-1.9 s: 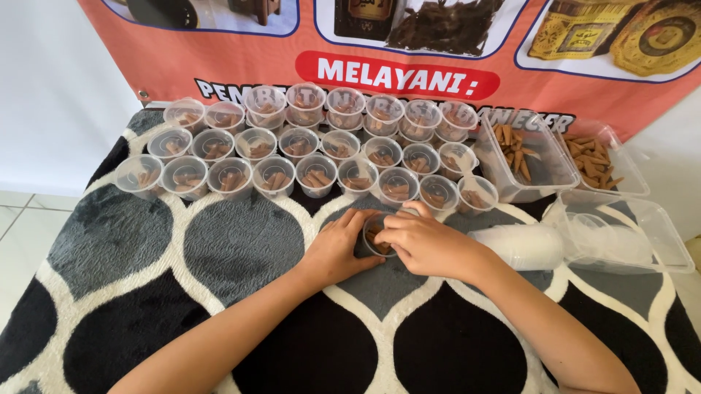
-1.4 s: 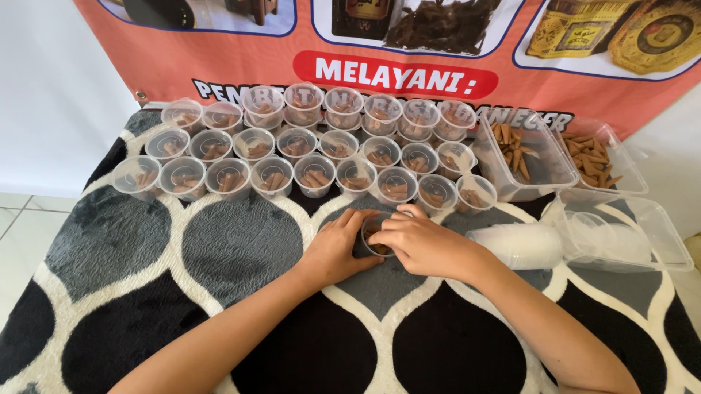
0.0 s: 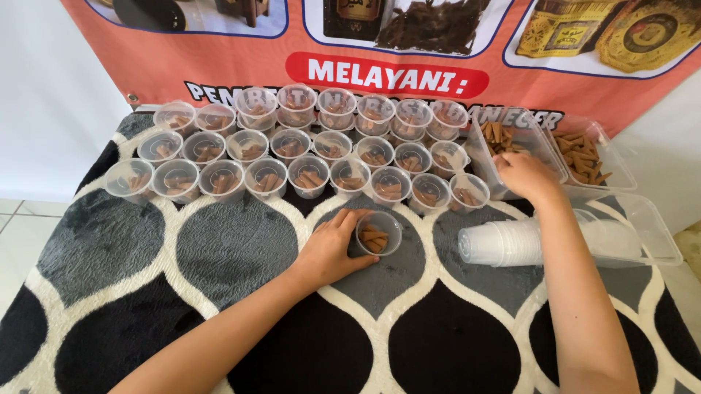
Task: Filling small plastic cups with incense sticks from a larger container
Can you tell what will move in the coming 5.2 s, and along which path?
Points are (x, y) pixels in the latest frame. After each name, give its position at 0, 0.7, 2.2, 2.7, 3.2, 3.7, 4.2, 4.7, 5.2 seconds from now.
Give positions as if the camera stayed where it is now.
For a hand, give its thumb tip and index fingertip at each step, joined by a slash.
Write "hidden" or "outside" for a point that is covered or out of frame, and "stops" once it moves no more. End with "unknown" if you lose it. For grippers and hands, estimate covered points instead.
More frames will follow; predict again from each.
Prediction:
brown incense cone: hidden hidden (538, 125) (392, 207) (371, 231) (371, 241) hidden hidden hidden
right hand: (497, 158)/(500, 160) (491, 159)/(497, 162) (528, 131)/(525, 120) (404, 204)/(392, 203) (383, 234)/(382, 240) (382, 248)/(380, 252) (596, 197)/(590, 197) (570, 229)/(582, 224) (552, 215)/(574, 229)

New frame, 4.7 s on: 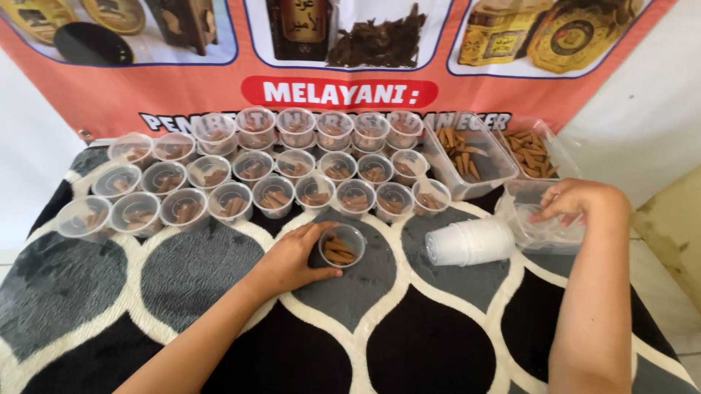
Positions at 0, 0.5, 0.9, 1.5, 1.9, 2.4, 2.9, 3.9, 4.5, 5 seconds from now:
round clear plastic lid: hidden hidden (547, 198) (375, 214) (352, 234) (351, 238) (337, 244) (345, 249) (348, 235) (334, 240)
left hand: (341, 275)/(338, 224) (340, 276)/(337, 222) (341, 275)/(338, 222) (340, 271)/(334, 213) (344, 263)/(337, 208) (346, 266)/(342, 216) (330, 229)/(337, 217) (338, 237)/(338, 227) (350, 250)/(336, 209) (331, 229)/(334, 213)
right hand: (528, 220)/(539, 214) (509, 208)/(531, 220) (546, 195)/(549, 203) (377, 206)/(366, 191) (348, 215)/(344, 210) (348, 215)/(343, 215) (349, 226)/(341, 217) (339, 232)/(329, 222) (361, 217)/(337, 205) (338, 238)/(338, 217)

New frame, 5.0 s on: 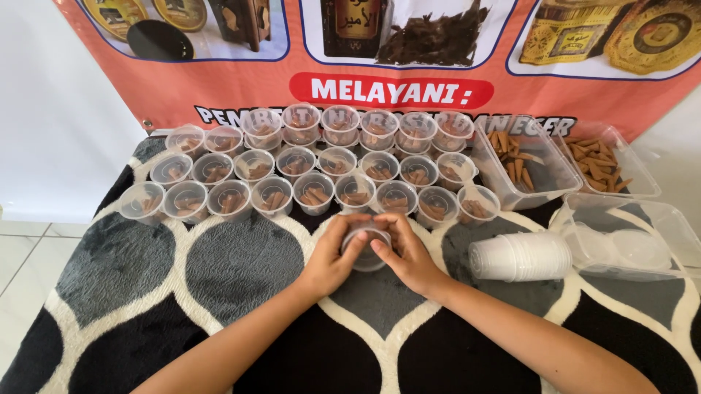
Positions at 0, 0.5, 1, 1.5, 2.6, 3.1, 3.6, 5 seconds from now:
small clear plastic cup: (367, 246) (370, 251) (370, 251) (365, 237) (368, 253) (379, 236) (363, 234) (373, 238)
round clear plastic lid: (367, 245) (370, 250) (370, 250) (367, 240) (369, 252) (383, 240) (364, 241) (374, 245)
left hand: (365, 234)/(370, 218) (375, 240)/(374, 220) (378, 238)/(375, 222) (360, 229)/(350, 206) (377, 241)/(372, 223) (379, 248)/(366, 220) (361, 230)/(355, 211) (377, 242)/(366, 211)
right hand: (371, 244)/(373, 222) (370, 244)/(363, 224) (371, 243)/(365, 225) (375, 242)/(375, 222) (376, 245)/(369, 230) (395, 232)/(388, 214) (369, 253)/(370, 230) (379, 240)/(380, 221)

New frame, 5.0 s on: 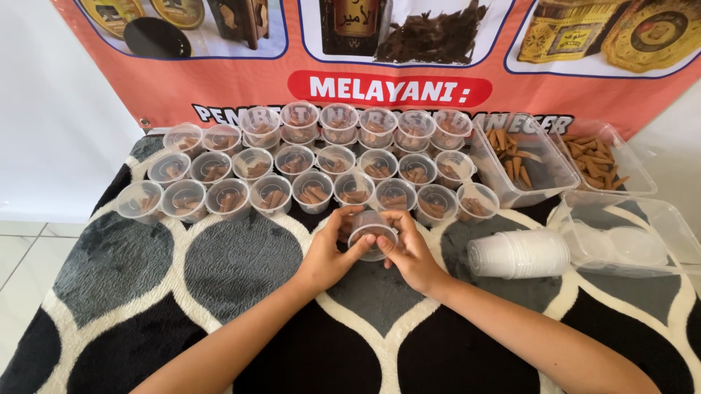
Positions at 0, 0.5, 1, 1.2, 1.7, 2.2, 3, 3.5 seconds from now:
small clear plastic cup: (371, 235) (374, 218) (374, 243) (376, 241) (368, 232) (368, 234) (370, 233) (373, 223)
round clear plastic lid: (372, 242) (375, 224) (375, 244) (377, 244) (369, 237) (369, 239) (371, 239) (375, 228)
left hand: (375, 239)/(364, 208) (366, 231)/(354, 204) (370, 239)/(368, 215) (372, 238)/(366, 209) (363, 229)/(354, 202) (367, 231)/(358, 208) stops

